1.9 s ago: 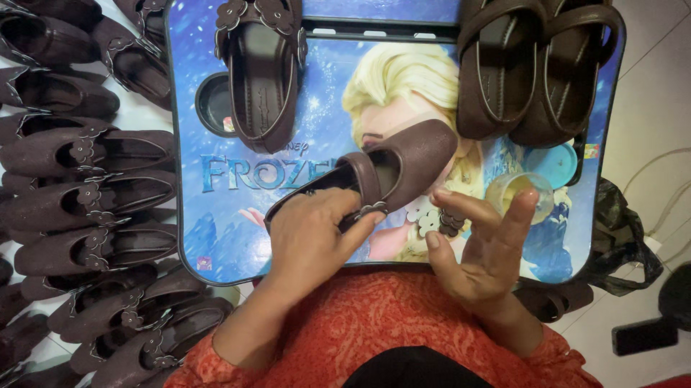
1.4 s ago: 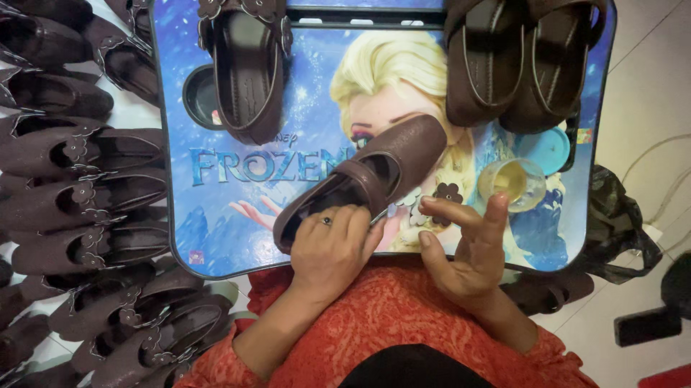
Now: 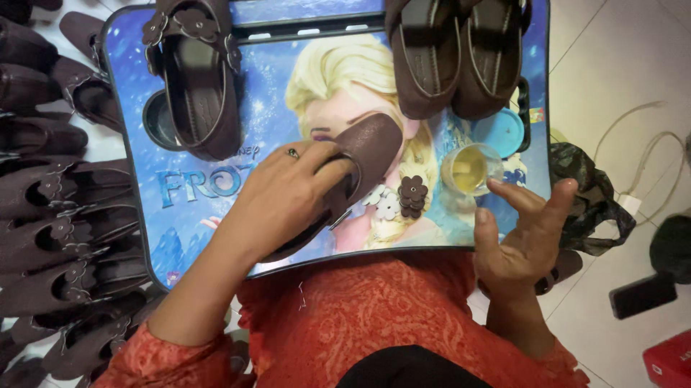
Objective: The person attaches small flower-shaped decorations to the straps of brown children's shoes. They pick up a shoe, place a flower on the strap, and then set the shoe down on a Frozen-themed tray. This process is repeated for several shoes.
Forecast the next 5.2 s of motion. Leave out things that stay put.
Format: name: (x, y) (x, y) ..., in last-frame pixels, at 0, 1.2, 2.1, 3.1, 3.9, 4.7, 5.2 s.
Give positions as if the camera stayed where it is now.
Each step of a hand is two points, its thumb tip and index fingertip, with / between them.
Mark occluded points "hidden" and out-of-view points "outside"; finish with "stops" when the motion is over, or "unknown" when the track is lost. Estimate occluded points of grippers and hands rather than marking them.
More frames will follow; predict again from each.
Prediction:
brown strap shoe: (335, 178) (294, 150) (299, 156) stops
small brown flower decoration with white back: (377, 196) (377, 196) (372, 191) (368, 188) (390, 197) (363, 203) (361, 205)
left hand: (325, 188)/(337, 164) (303, 175)/(293, 137) (373, 198)/(369, 190) (374, 190)/(376, 165) (381, 198)/(384, 162) (340, 201)/(337, 160) (335, 202)/(333, 163)
right hand: (481, 211)/(569, 184) (418, 208)/(488, 168) (445, 193)/(503, 151) (455, 216)/(482, 189) (424, 222)/(412, 207) (374, 224)/(354, 207) (371, 234)/(349, 216)

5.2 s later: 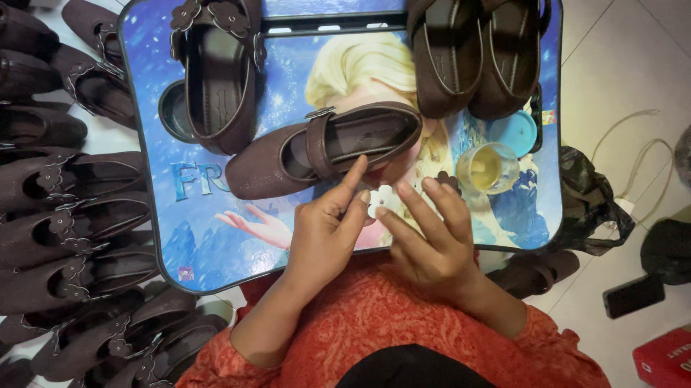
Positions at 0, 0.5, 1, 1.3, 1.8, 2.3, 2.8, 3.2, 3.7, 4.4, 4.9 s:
brown strap shoe: (324, 150) (324, 150) (320, 153) (328, 157) (327, 168) (329, 167) (329, 169) (330, 172) (336, 190) stops
small brown flower decoration with white back: (382, 202) (368, 207) (350, 179) (346, 183) (346, 178) (343, 178) (340, 183) (339, 190) (340, 220) (344, 230) (339, 225)
left hand: (368, 196)/(365, 157) (359, 214)/(369, 179) (321, 196)/(303, 178) (327, 191)/(314, 181) (335, 212)/(323, 176) (337, 192)/(323, 179) (337, 191)/(322, 182) (335, 197)/(321, 192) (341, 223)/(328, 214) (337, 240)/(326, 215) (345, 249)/(326, 211)
right hand: (402, 228)/(382, 209) (392, 221)/(413, 175) (367, 178)/(379, 104) (364, 181)/(359, 104) (364, 177)/(355, 104) (361, 181)/(355, 106) (359, 184)/(356, 110) (359, 196)/(359, 118) (352, 225)/(355, 158) (349, 224)/(346, 183) (339, 230)/(352, 175)

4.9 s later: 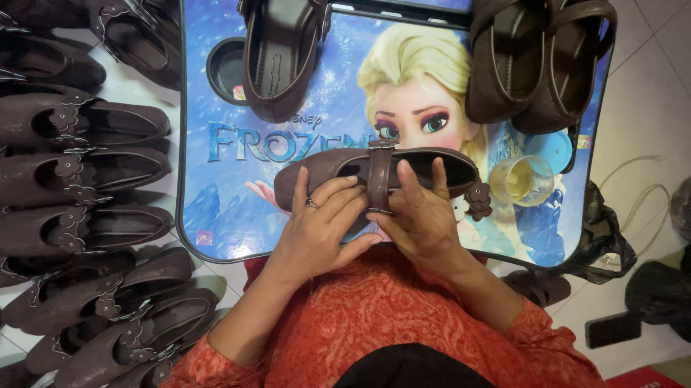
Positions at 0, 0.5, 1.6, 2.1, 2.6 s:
brown strap shoe: (376, 181) (376, 182) (380, 167) (386, 114) (400, 114)
small brown flower decoration with white back: (379, 212) (380, 218) (385, 203) (397, 149) (408, 144)
left hand: (378, 238)/(365, 197) (382, 227)/(370, 203) (380, 204)/(365, 199) (398, 156)/(383, 148) (438, 184)/(425, 157)
right hand: (374, 219)/(411, 162) (388, 223)/(412, 169) (520, 210)/(666, 195) (523, 214)/(563, 185) (497, 211)/(521, 184)

